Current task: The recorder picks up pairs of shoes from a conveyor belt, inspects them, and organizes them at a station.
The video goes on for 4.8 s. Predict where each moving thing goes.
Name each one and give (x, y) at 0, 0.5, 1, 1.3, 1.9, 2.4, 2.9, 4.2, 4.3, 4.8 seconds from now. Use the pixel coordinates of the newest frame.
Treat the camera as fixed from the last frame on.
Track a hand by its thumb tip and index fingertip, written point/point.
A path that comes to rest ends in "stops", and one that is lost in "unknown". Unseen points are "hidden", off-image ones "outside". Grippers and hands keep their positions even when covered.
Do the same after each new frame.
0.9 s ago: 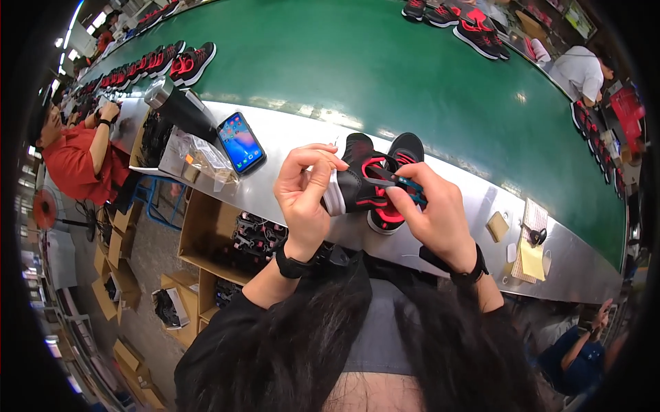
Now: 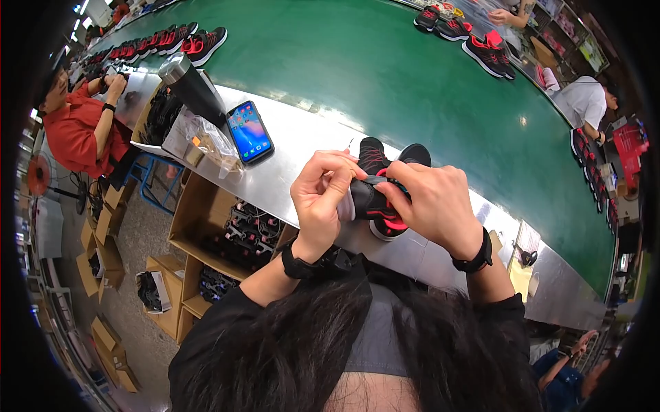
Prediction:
black and red sneaker: (368, 185) (362, 187) (357, 192) (357, 192) (357, 192) (357, 192) (357, 192) (360, 205) stops
teal-handled thread snips: (384, 181) (444, 179) (475, 226) (475, 226) (477, 223) (479, 220) (474, 222) (352, 176) stops
left hand: (348, 167)/(350, 172) (314, 174)/(318, 182) (280, 208)/(274, 219) (281, 238)/(273, 223) (340, 165)/(342, 159) (342, 163)/(343, 162) (340, 166)/(340, 163) (343, 178)/(342, 170) (341, 177)/(340, 169) (341, 175)/(336, 170)
right hand: (384, 186)/(402, 183) (432, 178)/(444, 176) (484, 221)/(491, 217) (445, 213)/(451, 204) (453, 215)/(464, 203) (476, 220)/(490, 213) (479, 222)/(483, 216) (368, 182)/(378, 182) stops

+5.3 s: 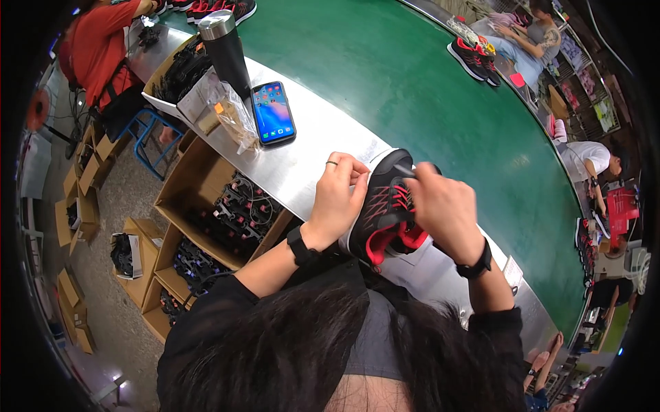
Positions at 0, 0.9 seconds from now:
black and red sneaker: (381, 206) (373, 186)
teal-handled thread snips: (407, 172) (470, 247)
left hand: (365, 177)/(363, 173) (376, 268)/(393, 229)
right hand: (414, 186)/(423, 186) (464, 254)/(478, 249)

